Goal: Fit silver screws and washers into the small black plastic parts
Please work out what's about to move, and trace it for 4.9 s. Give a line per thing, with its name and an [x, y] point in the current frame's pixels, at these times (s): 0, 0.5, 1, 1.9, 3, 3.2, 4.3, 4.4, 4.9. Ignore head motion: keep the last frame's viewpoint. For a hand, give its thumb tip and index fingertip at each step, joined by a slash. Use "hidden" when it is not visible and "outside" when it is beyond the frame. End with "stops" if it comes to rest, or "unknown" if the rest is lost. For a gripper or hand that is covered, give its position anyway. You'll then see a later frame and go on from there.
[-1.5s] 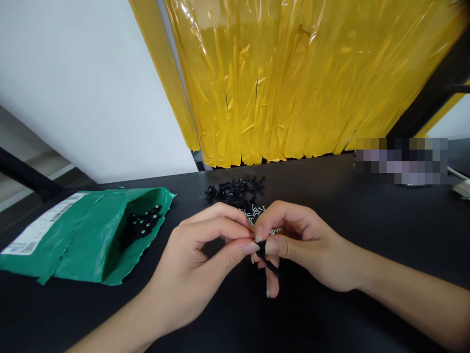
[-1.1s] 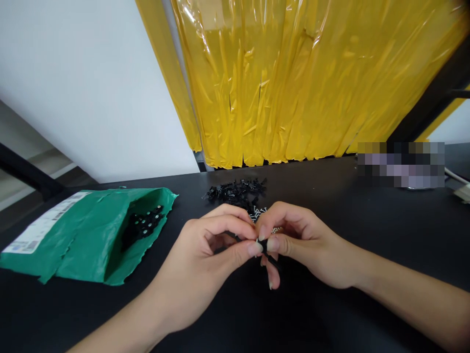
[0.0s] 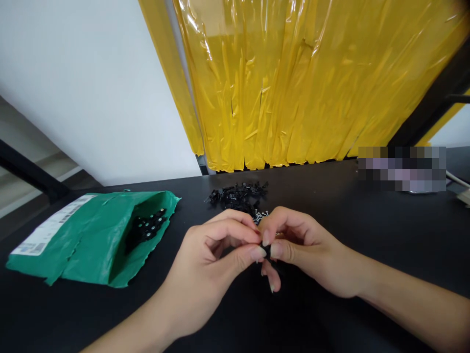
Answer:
black plastic part with silver fasteners: [267, 253] [262, 242] [208, 197] hidden hidden hidden hidden hidden hidden
curved black plastic part: hidden hidden [222, 222] [222, 222] [224, 218] [240, 229] stops
left hand: [267, 247]/[268, 256] [265, 252]/[273, 237] [215, 200]/[203, 203] [157, 214]/[157, 213] [223, 218]/[226, 217] [240, 230]/[247, 225] [242, 227]/[246, 224] [240, 228]/[244, 227] [245, 231]/[238, 230]
right hand: [269, 251]/[269, 249] [273, 244]/[266, 227] [275, 198]/[271, 196] [261, 233]/[264, 234] [265, 225]/[268, 231] [257, 224]/[260, 225] [264, 230]/[258, 227] [263, 233]/[258, 229] [262, 227]/[260, 232]

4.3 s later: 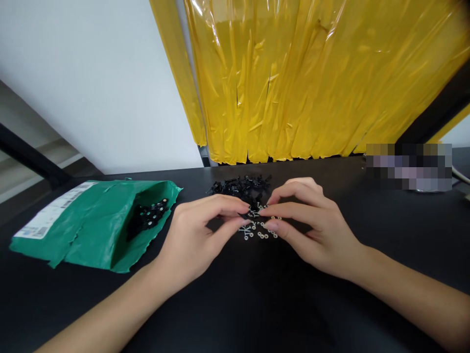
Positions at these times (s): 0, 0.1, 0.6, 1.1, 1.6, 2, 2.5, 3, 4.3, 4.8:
curved black plastic part: [245, 216] [247, 218] [247, 217] hidden hidden hidden [255, 222] [253, 230] [256, 236] [252, 229]
small silver screw: hidden hidden hidden hidden hidden [245, 209] [245, 210] [247, 222] hidden hidden
left hand: [244, 218]/[248, 215] [242, 219]/[247, 218] [247, 223]/[240, 221] [238, 221]/[225, 227] [238, 212]/[242, 212] [244, 210]/[244, 212] [242, 210]/[242, 211] [256, 238]/[245, 227] [254, 238]/[255, 237] [252, 233]/[254, 231]
right hand: [267, 222]/[260, 219] [266, 224]/[261, 220] [265, 219]/[263, 224] [272, 255]/[273, 253] [268, 276]/[268, 276] [263, 269]/[265, 270] [259, 227]/[249, 225] [256, 231]/[254, 227] [256, 243]/[265, 251] [260, 239]/[264, 245]

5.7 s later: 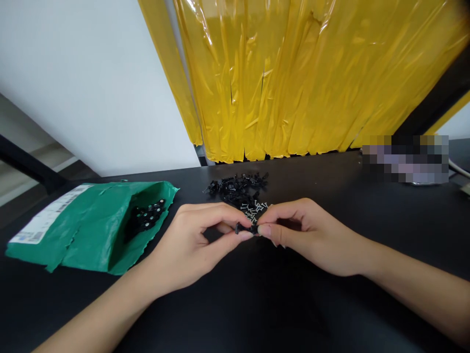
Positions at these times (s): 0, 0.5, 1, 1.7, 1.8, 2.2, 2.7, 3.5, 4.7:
curved black plastic part: [248, 228] [251, 208] [253, 211] [251, 220] [251, 222] [252, 232] [253, 242] [227, 201] [240, 208]
left hand: [248, 233]/[251, 230] [241, 199]/[251, 206] [250, 209]/[261, 212] [260, 230]/[253, 221] [259, 231]/[254, 222] [257, 243]/[258, 231] [260, 255]/[253, 244] [240, 208]/[233, 202] [248, 217]/[241, 200]
right hand: [255, 237]/[259, 245] [262, 214]/[264, 230] [263, 219]/[267, 236] [263, 228]/[258, 237] [264, 229]/[258, 236] [266, 237]/[259, 239] [270, 244]/[259, 243] [262, 220]/[256, 222] [257, 213]/[253, 217]

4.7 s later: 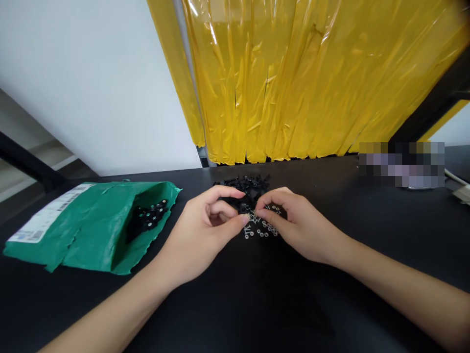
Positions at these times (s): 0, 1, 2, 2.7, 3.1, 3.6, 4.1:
curved black plastic part: [245, 209] [248, 222] [250, 215] [251, 214] [250, 218] hidden hidden
left hand: [252, 217]/[245, 201] [256, 234]/[246, 218] [252, 221]/[253, 213] [252, 220]/[257, 215] [247, 224]/[251, 219] [247, 243]/[263, 236] [245, 242]/[262, 231]
right hand: [260, 213]/[256, 218] [252, 224]/[249, 221] [257, 221]/[246, 213] [258, 220]/[251, 207] [258, 224]/[250, 210] [254, 222]/[269, 254] [255, 224]/[267, 243]

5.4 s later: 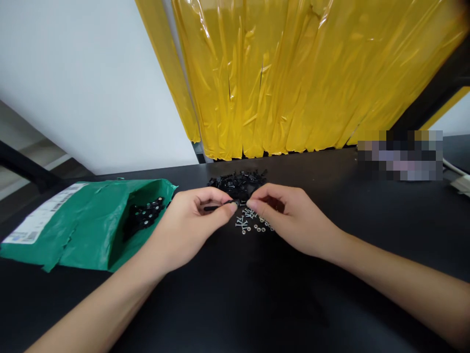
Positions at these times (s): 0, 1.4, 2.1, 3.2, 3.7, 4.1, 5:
curved black plastic part: [231, 203] [236, 204] [258, 221] hidden [257, 228] stops
left hand: [240, 205]/[237, 211] [244, 209]/[238, 217] [264, 233]/[263, 236] [259, 230]/[264, 237] [261, 233]/[262, 238] [261, 231]/[261, 234] [262, 238]/[263, 239]
right hand: [247, 207]/[248, 216] [258, 199]/[254, 199] [263, 231]/[264, 232] [272, 228]/[259, 236] [267, 237]/[264, 239] [269, 231]/[262, 234] [270, 239]/[257, 234]

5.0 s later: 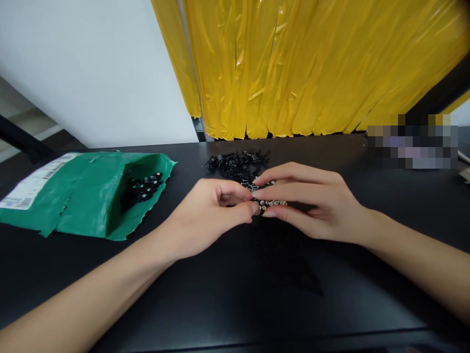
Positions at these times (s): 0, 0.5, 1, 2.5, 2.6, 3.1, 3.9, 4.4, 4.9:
curved black plastic part: [256, 203] [257, 204] [258, 205] [266, 195] [268, 193] [272, 198] [264, 194] [265, 207] [264, 207]
small silver washer: hidden hidden hidden hidden hidden [265, 191] [253, 186] [258, 202] hidden
left hand: [261, 213]/[262, 214] [262, 214]/[265, 213] [262, 209]/[268, 210] [267, 194]/[273, 207] [268, 191]/[271, 209] [269, 191]/[267, 204] [258, 188]/[260, 200] [265, 205]/[263, 206] [270, 202]/[263, 211]
right hand: [270, 213]/[257, 207] [268, 212]/[264, 208] [268, 211]/[260, 205] [267, 202]/[260, 190] [268, 199]/[264, 187] [274, 204]/[272, 186] [269, 206]/[261, 183] [268, 209]/[266, 198] [265, 209]/[265, 200]

